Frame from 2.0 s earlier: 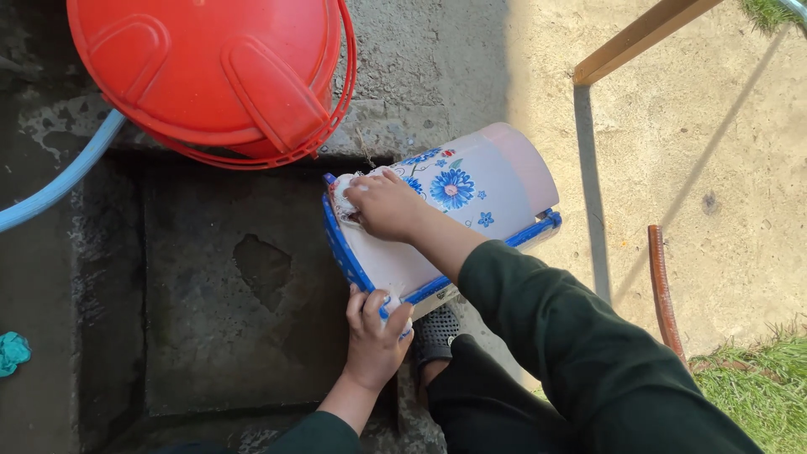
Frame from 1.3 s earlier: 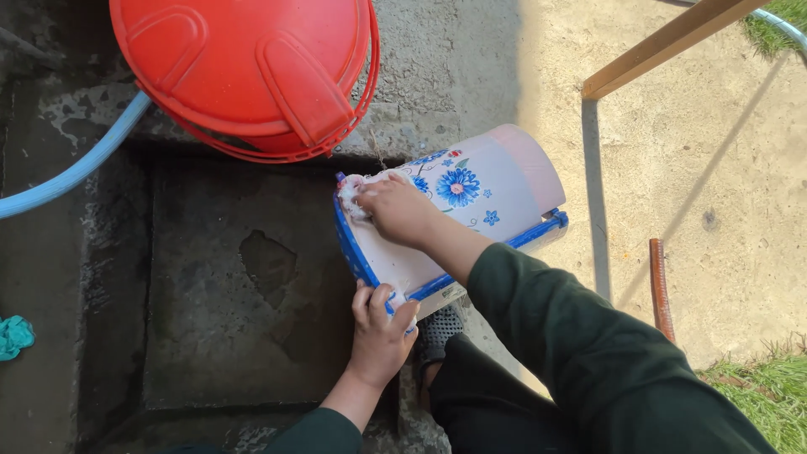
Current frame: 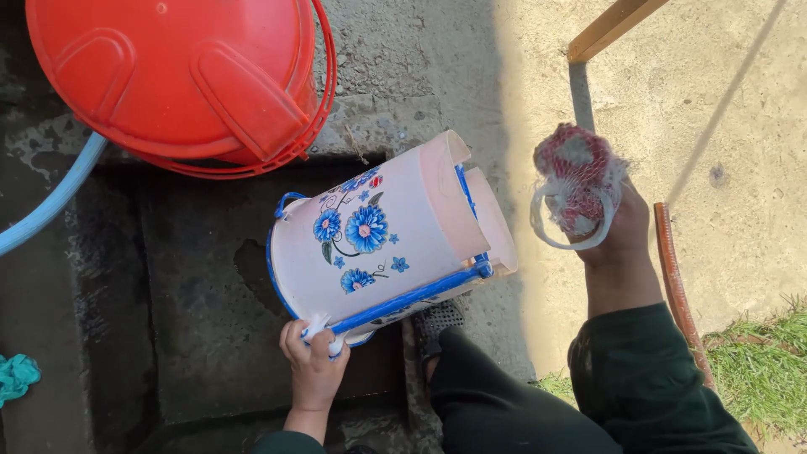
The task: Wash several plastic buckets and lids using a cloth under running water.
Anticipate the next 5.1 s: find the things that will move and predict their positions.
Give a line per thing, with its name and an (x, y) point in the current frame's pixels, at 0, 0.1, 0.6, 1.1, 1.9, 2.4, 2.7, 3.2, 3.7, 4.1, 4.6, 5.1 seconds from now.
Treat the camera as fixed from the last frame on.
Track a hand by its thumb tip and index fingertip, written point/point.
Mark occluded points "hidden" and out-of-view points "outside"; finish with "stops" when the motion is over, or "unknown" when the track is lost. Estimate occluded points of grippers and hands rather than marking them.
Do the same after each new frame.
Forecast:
white floral pedal bin with blue lid: (385, 240) (376, 243) (339, 265) (267, 309) (227, 294) (230, 286) (221, 291) (216, 291) stops
red and white mesh scrubbing cloth: (576, 183) (531, 209) (346, 320) (250, 361) (194, 319) (186, 309) (173, 268) (176, 250) (225, 333) (229, 317) (177, 259) (215, 270)
left hand: (344, 344)/(331, 333) (334, 345)/(317, 334) (302, 357)/(279, 346) (199, 333)/(201, 324) (223, 356)/(177, 347) (225, 342)/(179, 336) (225, 346)/(179, 342) (227, 351)/(182, 355) (169, 330)/(128, 307) (169, 326)/(141, 302) stops
right hand: (606, 167)/(579, 143) (536, 208)/(532, 186) (370, 347)/(350, 324) (279, 365)/(254, 361) (225, 315)/(215, 320) (205, 298)/(193, 308) (188, 274)/(177, 275) (207, 263)/(211, 255) (233, 332)/(231, 329) (230, 305)/(234, 305) (200, 260)/(181, 255) (250, 284)/(230, 278)

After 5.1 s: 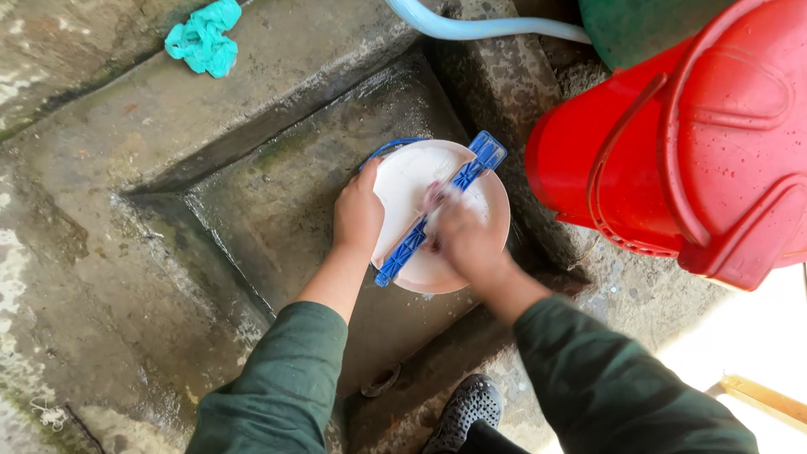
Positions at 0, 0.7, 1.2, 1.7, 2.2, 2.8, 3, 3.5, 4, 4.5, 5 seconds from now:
white floral pedal bin with blue lid: (436, 214) (431, 215) (437, 235) (433, 231) (436, 231) (419, 206) (388, 202) (386, 248) (447, 214) (460, 207) (299, 203)
red and white mesh scrubbing cloth: (439, 202) (474, 200) (444, 283) (414, 281) (447, 242) (489, 252) (539, 271) (520, 299) (476, 269) (437, 283) (476, 297)
left hand: (367, 189)/(379, 160) (368, 188)/(379, 159) (392, 190)/(408, 172) (389, 196)/(397, 177) (375, 197)/(383, 177) (343, 175)/(347, 163) (295, 190)/(290, 183) (233, 219)/(250, 211) (164, 189)/(213, 181) (344, 218)/(346, 220) (177, 220)/(193, 216)
right hand: (445, 240)/(437, 218) (481, 227)/(472, 210) (470, 315)/(447, 297) (437, 309)/(412, 291) (461, 270)/(446, 245) (502, 261)/(492, 243) (555, 275)/(540, 258) (527, 256)/(508, 260) (488, 275)/(483, 269) (458, 314)/(452, 312) (468, 285)/(463, 290)

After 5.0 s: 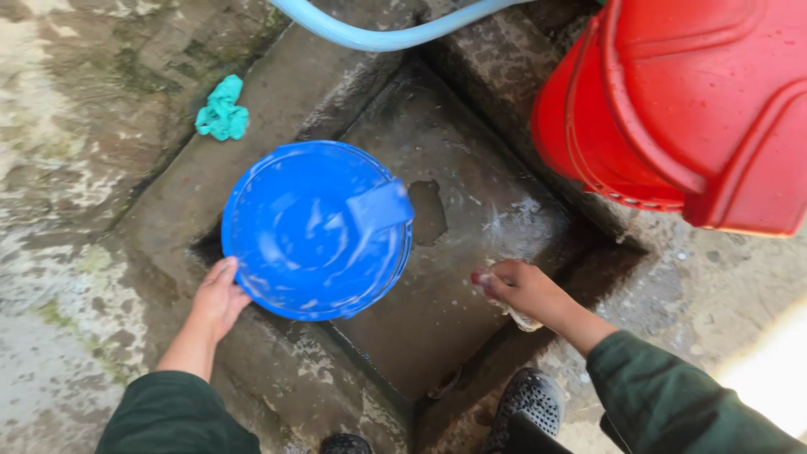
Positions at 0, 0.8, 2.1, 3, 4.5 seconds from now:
red and white mesh scrubbing cloth: (499, 293) (493, 263) (272, 153) (334, 264) (341, 320)
left hand: (233, 261)/(246, 255) (311, 261)/(263, 186) (313, 272)/(268, 197) (291, 238)/(250, 203) (294, 234)/(247, 203)
right hand: (487, 281)/(486, 287) (498, 266)/(489, 240) (278, 162)/(283, 160) (355, 286)/(328, 273) (361, 355)/(341, 334)

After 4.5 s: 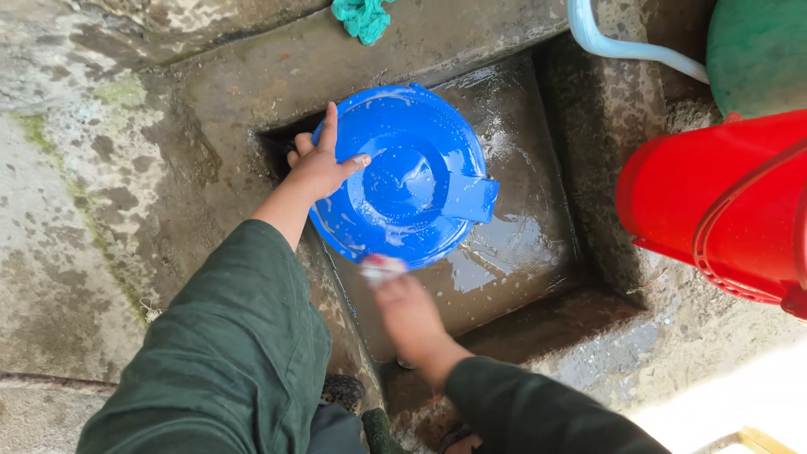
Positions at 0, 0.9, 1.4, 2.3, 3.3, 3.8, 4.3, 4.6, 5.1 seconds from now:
red pedal bin with hinged lid: (721, 204) (721, 204) (721, 204) (721, 204) (750, 244) (634, 258) (514, 313) (425, 301) (302, 246)
red and white mesh scrubbing cloth: (382, 269) (493, 195) (475, 202) (516, 206) (726, 381) (704, 381) (682, 394) (636, 401) (489, 302)
left hand: (367, 163)/(327, 106) (363, 164)/(321, 104) (362, 167)/(313, 106) (349, 187)/(295, 125) (686, 210)/(683, 201) (507, 266)/(494, 267) unknown
right hand: (393, 309)/(378, 282) (485, 229)/(479, 210) (473, 229)/(463, 218) (537, 220)/(531, 221) (763, 364)/(738, 339) (732, 335)/(713, 323) (689, 336)/(662, 316) (643, 328)/(608, 310) (486, 228)/(450, 232)

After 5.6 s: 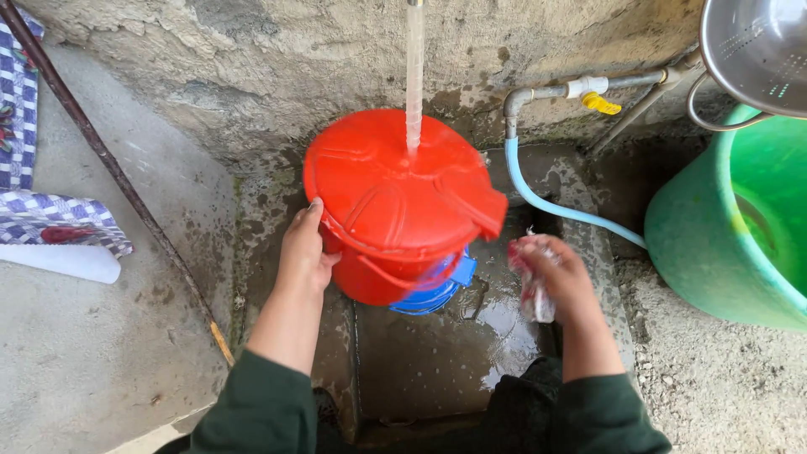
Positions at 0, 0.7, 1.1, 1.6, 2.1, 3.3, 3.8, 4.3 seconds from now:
red pedal bin with hinged lid: (398, 208) (374, 202) (383, 202) (382, 192) (372, 215) (480, 233) (511, 242) (402, 225)
red and white mesh scrubbing cloth: (532, 275) (469, 276) (484, 288) (501, 303) (517, 316) (651, 390) (718, 438) (580, 360)
left hand: (314, 202)/(320, 201) (403, 195)/(397, 191) (426, 199)/(416, 200) (432, 207)/(424, 201) (435, 203)/(418, 200) (504, 278)/(486, 273) (527, 294)/(503, 291) (440, 249)/(421, 247)
right hand: (529, 245)/(521, 242) (457, 246)/(459, 224) (433, 239)/(460, 212) (466, 225)/(489, 204) (529, 290)/(543, 272) (681, 373)/(704, 350) (733, 396)/(760, 368) (608, 334)/(620, 309)

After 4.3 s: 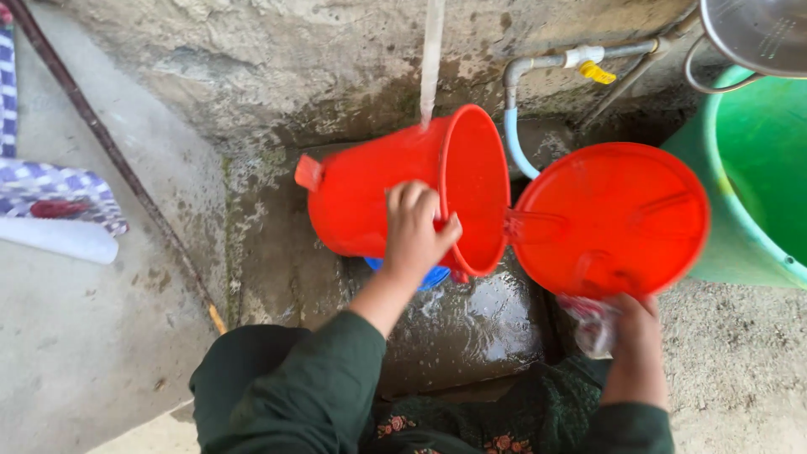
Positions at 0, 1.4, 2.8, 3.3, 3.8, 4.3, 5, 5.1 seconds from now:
red pedal bin with hinged lid: (406, 195) (398, 174) (392, 226) (362, 208) (399, 259) (424, 306) (436, 187) (446, 184)
red and white mesh scrubbing cloth: (590, 323) (530, 288) (649, 254) (632, 296) (618, 334) (627, 343) (690, 313) (712, 339)
left hand: (453, 215)/(433, 214) (386, 122)/(368, 126) (338, 143)/(331, 150) (319, 128)/(309, 130) (404, 199)/(421, 190) (377, 342)/(397, 322) (387, 218)/(406, 218) (389, 221)/(403, 222)
right hand: (618, 295)/(629, 270) (546, 265)/(556, 245) (595, 272)/(653, 195) (610, 258)/(620, 232) (591, 306)/(617, 290) (601, 303)/(619, 289) (698, 300)/(704, 268) (715, 323)/(722, 296)

